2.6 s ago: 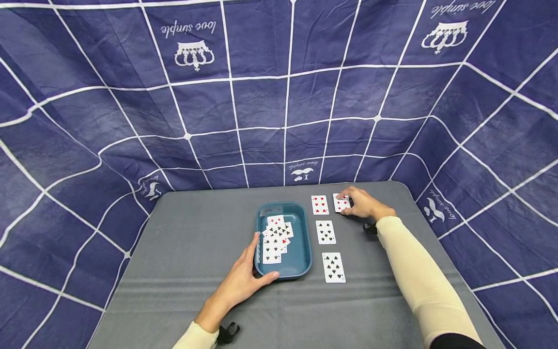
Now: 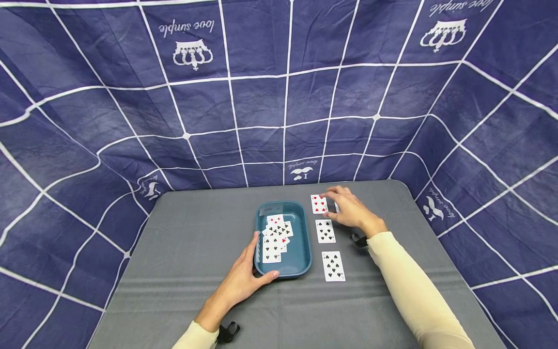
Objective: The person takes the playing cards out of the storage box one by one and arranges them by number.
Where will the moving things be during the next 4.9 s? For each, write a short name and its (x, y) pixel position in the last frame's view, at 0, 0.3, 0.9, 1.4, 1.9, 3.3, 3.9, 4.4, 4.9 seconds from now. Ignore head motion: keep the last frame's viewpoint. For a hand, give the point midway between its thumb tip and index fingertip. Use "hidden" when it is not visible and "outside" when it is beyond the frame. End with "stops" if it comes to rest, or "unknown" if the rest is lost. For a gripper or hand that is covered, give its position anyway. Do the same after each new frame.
right hand: (321, 206) (317, 208) (307, 215) (301, 223) (293, 229) (266, 249) (264, 258) stops

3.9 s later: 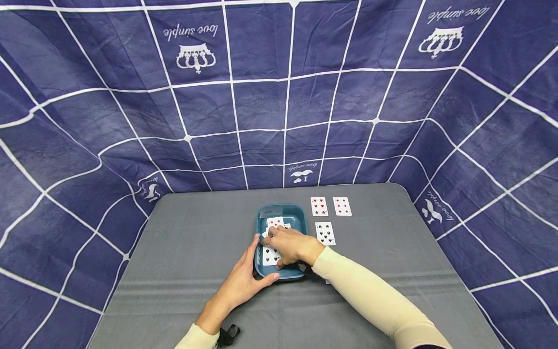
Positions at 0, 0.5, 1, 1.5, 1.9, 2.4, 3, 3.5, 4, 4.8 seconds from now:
six of spades card: (272, 253) (273, 254) (274, 252) (278, 246) (289, 240) (302, 230) (322, 219) (344, 211) (360, 209) (363, 207)
left hand: (264, 257) (260, 252) (259, 238) stops
right hand: (265, 260) (266, 259) (268, 259) (272, 249) (282, 242) (296, 232) (319, 220) (343, 214) (358, 211) (365, 211)

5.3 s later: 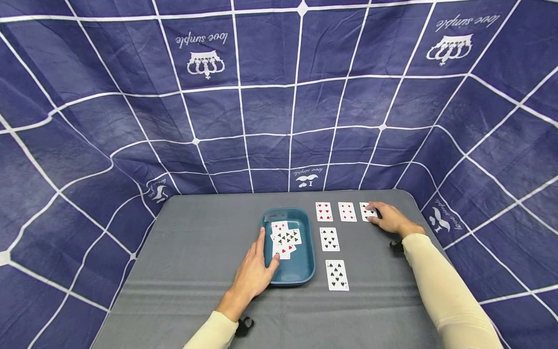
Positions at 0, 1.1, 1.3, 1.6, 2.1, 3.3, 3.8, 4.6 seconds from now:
left hand: (267, 245) (268, 246) (269, 248) (269, 255) stops
right hand: (367, 214) (361, 212) (356, 211) (344, 212) (319, 218) (278, 243) (279, 244) (279, 249)

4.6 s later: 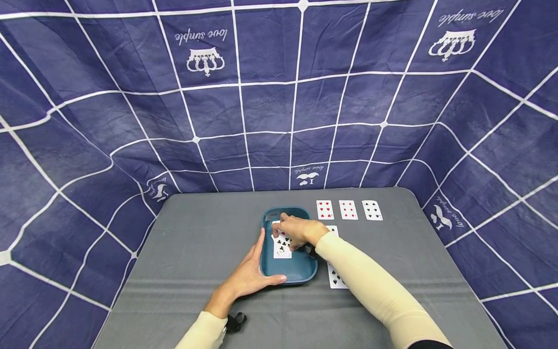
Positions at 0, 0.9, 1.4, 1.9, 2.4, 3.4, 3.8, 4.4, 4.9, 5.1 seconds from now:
eight of clubs card: (286, 240) (285, 241) (295, 232) (310, 232) (342, 243) (367, 272) stops
right hand: (280, 248) (281, 237) (285, 223) (305, 236) (337, 246) (360, 277) (360, 276) (360, 274) (344, 253) (331, 247)

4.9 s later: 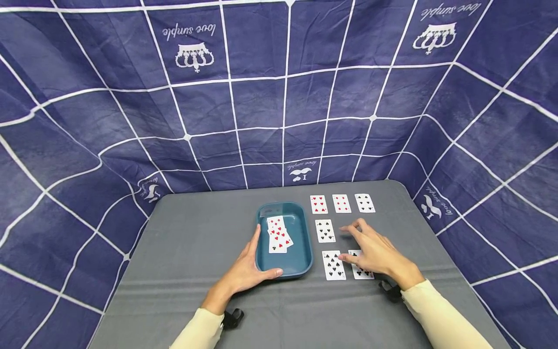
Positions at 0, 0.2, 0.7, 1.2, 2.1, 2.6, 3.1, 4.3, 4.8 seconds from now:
seven of hearts card: (281, 237) (281, 237) (281, 237) (281, 237) (278, 237) (279, 236) (282, 235) (296, 225) (310, 221)
right hand: (338, 246) (325, 240) (288, 234) (270, 240) (272, 246) (271, 244) (274, 241) (290, 230) (305, 226)

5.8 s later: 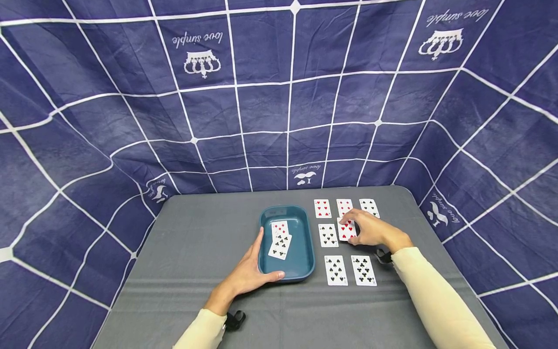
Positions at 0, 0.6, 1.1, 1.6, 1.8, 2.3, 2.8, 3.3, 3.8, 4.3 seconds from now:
right hand: (344, 235) (350, 240) (351, 240) (350, 240) (346, 237) (332, 232) (306, 232) (278, 236) (270, 247) (272, 251)

